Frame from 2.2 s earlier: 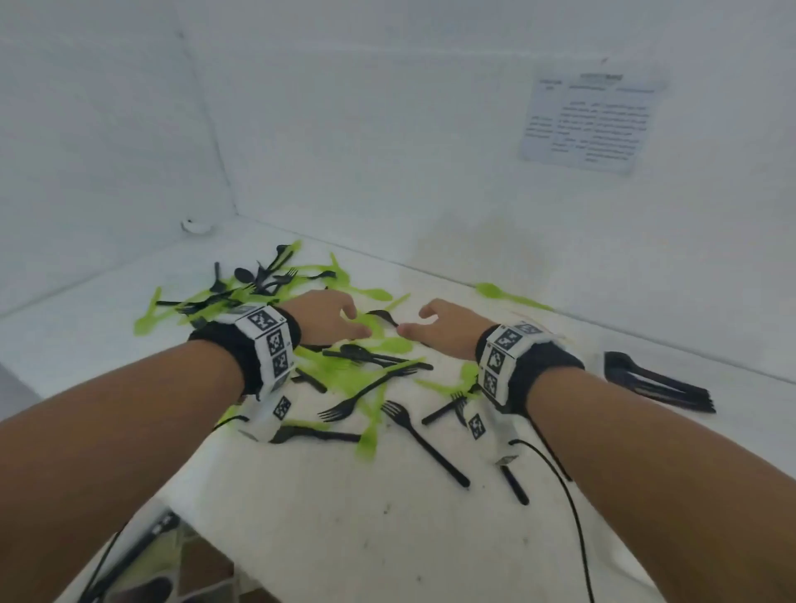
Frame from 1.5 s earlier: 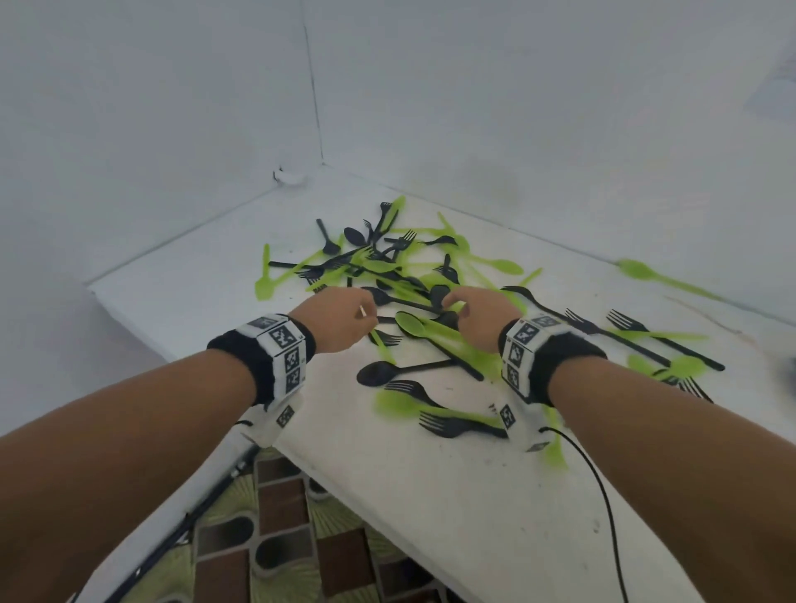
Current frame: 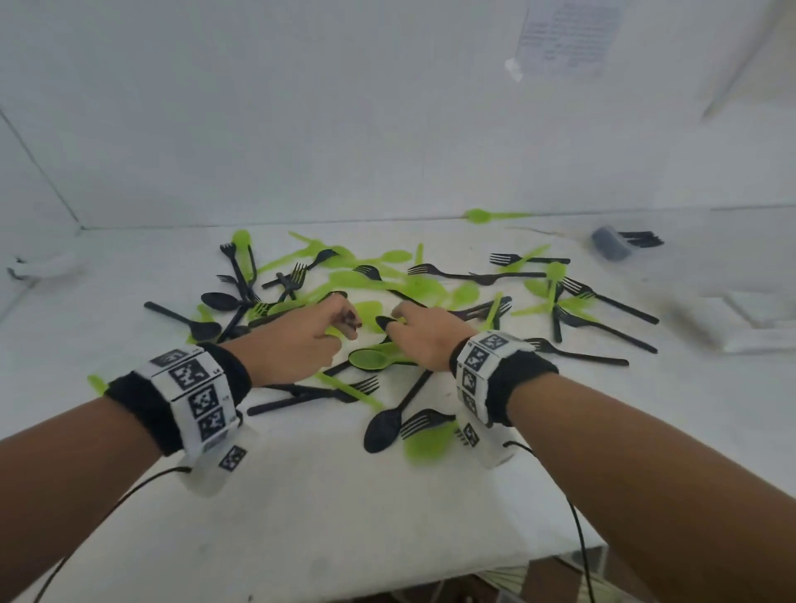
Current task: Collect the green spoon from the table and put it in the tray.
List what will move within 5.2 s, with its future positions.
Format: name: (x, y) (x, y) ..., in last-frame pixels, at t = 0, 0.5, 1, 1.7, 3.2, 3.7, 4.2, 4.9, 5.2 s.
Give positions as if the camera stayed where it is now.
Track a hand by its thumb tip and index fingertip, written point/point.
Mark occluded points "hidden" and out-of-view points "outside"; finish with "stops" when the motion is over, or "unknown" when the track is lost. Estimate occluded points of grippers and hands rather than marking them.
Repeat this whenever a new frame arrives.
bunch of black plastic spoons: (387, 323) (450, 317) (457, 289) (446, 249) (376, 380) (340, 277) (303, 301) (350, 254) (371, 259)
bunch of black plastic spoons: (326, 302) (366, 308) (376, 322) (393, 318) (302, 298) (240, 289) (151, 318) (214, 306) (224, 252)
left hand: (334, 340)/(359, 330) (364, 320)/(362, 268) (390, 349)/(375, 339) (399, 346)/(386, 338) (309, 315)/(299, 327) (253, 307)/(247, 317) (167, 330)/(149, 350) (213, 312)/(210, 315) (228, 264)/(221, 268)
right hand: (390, 324)/(396, 315) (479, 319)/(459, 321) (466, 303)/(459, 297) (445, 248)/(453, 251) (396, 417)/(392, 401) (342, 295)/(346, 294) (299, 333)/(322, 324) (347, 276)/(354, 285) (359, 287)/(367, 289)

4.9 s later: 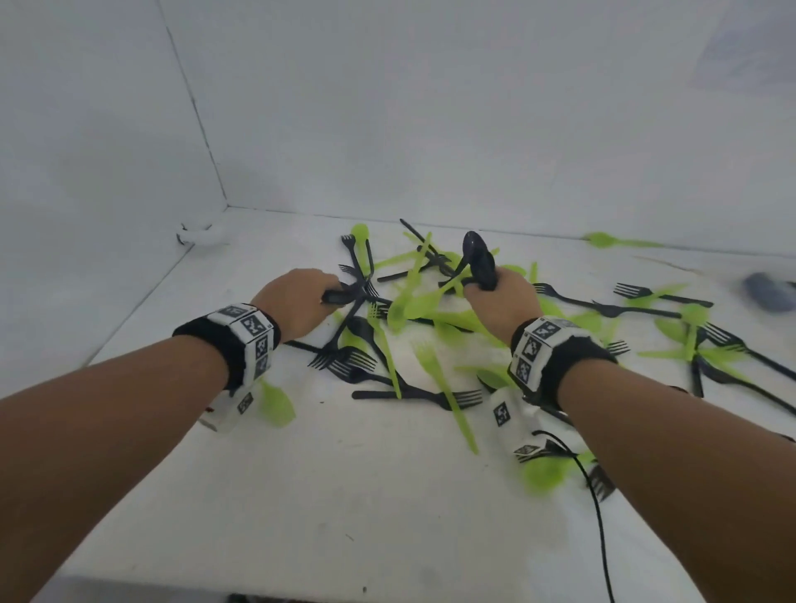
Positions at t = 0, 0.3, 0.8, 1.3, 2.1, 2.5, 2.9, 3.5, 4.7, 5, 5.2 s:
bunch of black plastic spoons: (480, 264) (498, 271) (554, 269) (539, 228) (467, 236) (434, 257) (409, 289) (443, 262) (360, 277) (359, 273) (374, 243)
bunch of black plastic spoons: (342, 295) (367, 246) (397, 262) (394, 253) (414, 243) (366, 291) (376, 316) (391, 309) (285, 251) (294, 286) (340, 337)
left hand: (341, 300)/(336, 302) (370, 258)/(361, 260) (390, 280)/(397, 271) (397, 266)/(400, 262) (435, 262)/(418, 246) (369, 301)/(363, 318) (370, 324)/(361, 326) (383, 326)/(366, 302) (297, 280)/(291, 273) (299, 315)/(285, 304) (349, 364)/(328, 352)
right hand: (472, 285)/(480, 296) (481, 298)/(489, 302) (542, 284)/(543, 289) (518, 239)/(516, 245) (449, 231)/(437, 254) (429, 270)/(439, 276) (417, 305)/(428, 309) (451, 283)/(456, 265) (372, 289)/(379, 295) (370, 287)/(380, 289) (379, 261)/(385, 261)

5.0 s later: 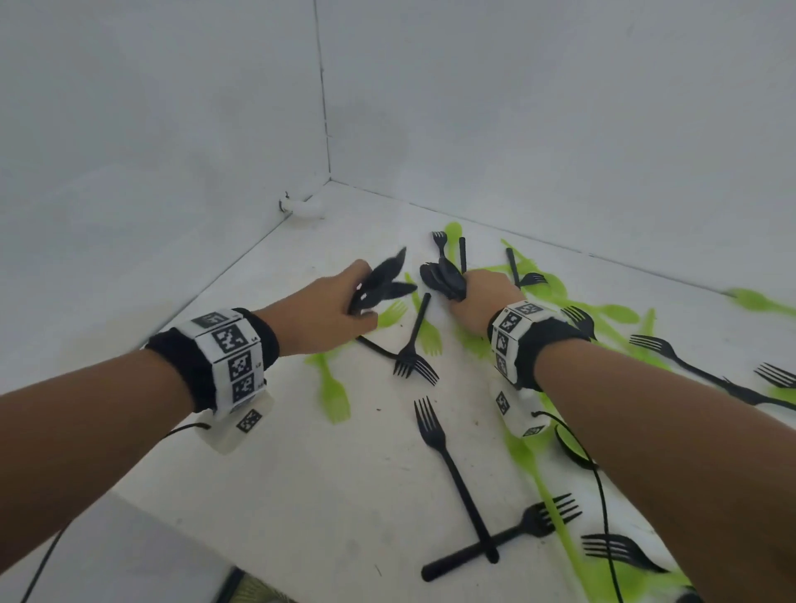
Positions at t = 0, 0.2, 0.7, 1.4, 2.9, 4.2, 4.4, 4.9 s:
bunch of black plastic spoons: (445, 279) (469, 251) (578, 276) (775, 374) (697, 370) (779, 378) (765, 370) (766, 356)
bunch of black plastic spoons: (378, 285) (413, 350) (478, 251) (649, 318) (608, 459) (663, 333) (677, 329) (644, 316)
left hand: (376, 315)/(365, 302) (416, 382)/(397, 364) (500, 269)/(496, 281) (668, 354)/(664, 360) (586, 453)/(591, 446) (651, 361)/(658, 363) (682, 365)/(683, 358) (662, 328)/(663, 350)
right hand: (453, 296)/(463, 300) (470, 272)/(477, 273) (564, 303)/(562, 301) (722, 361)/(718, 375) (675, 382)/(671, 394) (754, 364)/(742, 383) (740, 350)/(717, 365) (740, 337)/(718, 351)

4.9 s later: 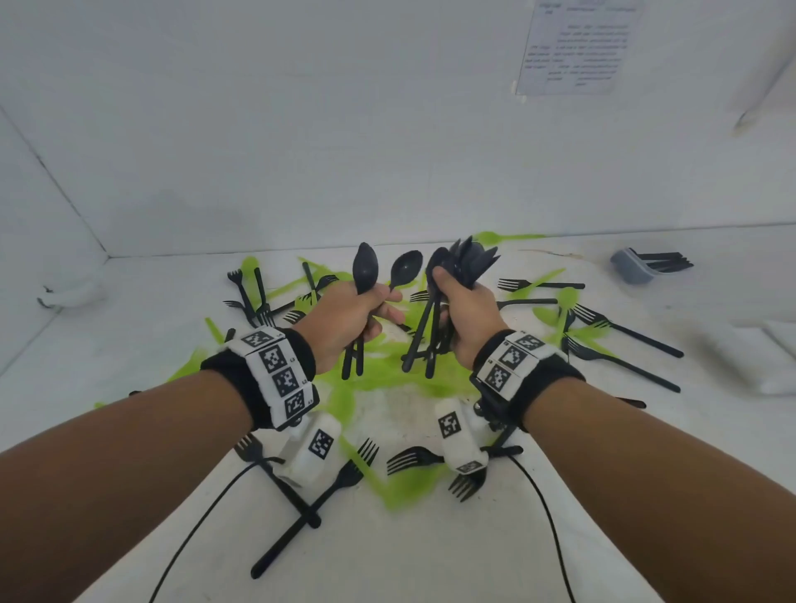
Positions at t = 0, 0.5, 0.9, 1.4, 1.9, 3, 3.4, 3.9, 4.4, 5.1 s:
bunch of black plastic spoons: (455, 276) (457, 275) (423, 278) (440, 274) (452, 281) (433, 299) (422, 306) (414, 310) (408, 301) (421, 295)
bunch of black plastic spoons: (369, 280) (372, 278) (390, 263) hidden hidden hidden hidden hidden hidden hidden
left hand: (382, 283)/(395, 298) (387, 287)/(383, 294) (392, 286)/(395, 282) (412, 306)/(429, 301) (449, 304)/(456, 297) (434, 257)/(435, 276) (430, 260)/(428, 279) (418, 263)/(416, 276) (415, 274)/(409, 272) (395, 299)/(410, 279)
right hand: (436, 269)/(431, 285) (447, 266)/(439, 280) (412, 274)/(405, 287) (422, 265)/(416, 278) (434, 273)/(425, 287) (425, 309)/(414, 311) (428, 314)/(405, 295) (437, 290)/(447, 272) (408, 280)/(418, 275) (440, 305)/(442, 293)

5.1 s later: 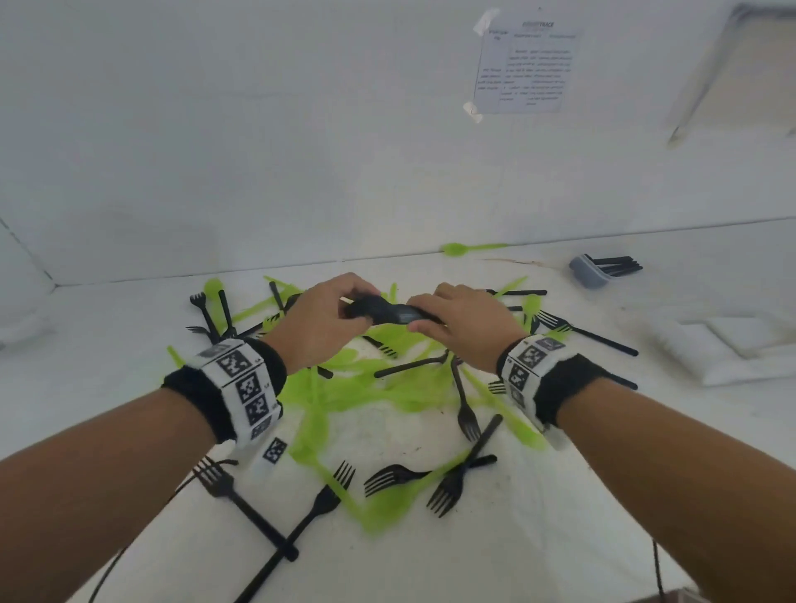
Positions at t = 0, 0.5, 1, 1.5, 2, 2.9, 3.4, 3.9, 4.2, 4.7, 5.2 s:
bunch of black plastic spoons: (391, 312) (510, 298) (628, 269) (661, 252) (638, 257) (603, 270) (600, 265) (601, 268) (610, 265) stops
left hand: (365, 318)/(379, 297) (491, 307)/(504, 287) (618, 274)/(628, 257) (659, 256)/(663, 241) (631, 278)/(601, 238) (590, 261)/(592, 244) (611, 276)/(595, 245) (598, 276)/(583, 242) (595, 253)/(559, 224) (572, 312)/(532, 303) (620, 369)/(600, 364)
right hand: (410, 322)/(411, 309) (540, 306)/(530, 289) (657, 274)/(638, 265) (693, 249)/(670, 244) (680, 247)/(662, 247) (633, 270)/(626, 266) (615, 266)/(604, 245) (622, 276)/(622, 250) (610, 239)/(610, 231) (585, 295)/(575, 285) (587, 332)/(579, 329)

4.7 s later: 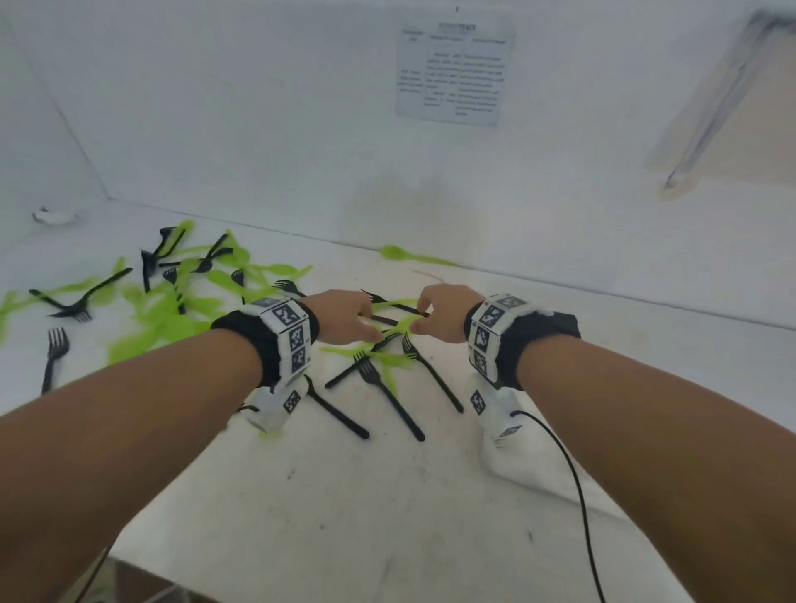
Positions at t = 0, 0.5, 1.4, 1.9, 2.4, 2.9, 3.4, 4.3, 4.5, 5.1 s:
bunch of black plastic forks: hidden hidden (236, 350) (258, 374) (242, 295) (82, 321) (98, 367) (60, 356) (65, 354) (85, 307)
bunch of black plastic forks: hidden hidden (296, 369) (298, 377) (307, 318) (188, 392) (180, 347) (133, 302) (185, 299) (188, 309)
left hand: (384, 334)/(368, 315) (396, 410)/(396, 400) (229, 362)/(216, 359) (237, 367)/(266, 363) (237, 314)/(230, 317) (79, 341)/(72, 348) (80, 387)/(60, 390) (63, 379)/(36, 381) (55, 374)/(35, 378) (75, 323)/(58, 331)
right hand: (410, 323)/(425, 313) (417, 367)/(425, 363) (282, 382)/(317, 394) (300, 390)/(316, 393) (313, 342)/(322, 350) (194, 419)/(208, 409) (184, 369)/(202, 358) (131, 325)/(151, 323) (186, 330)/(197, 325) (203, 324)/(210, 331)

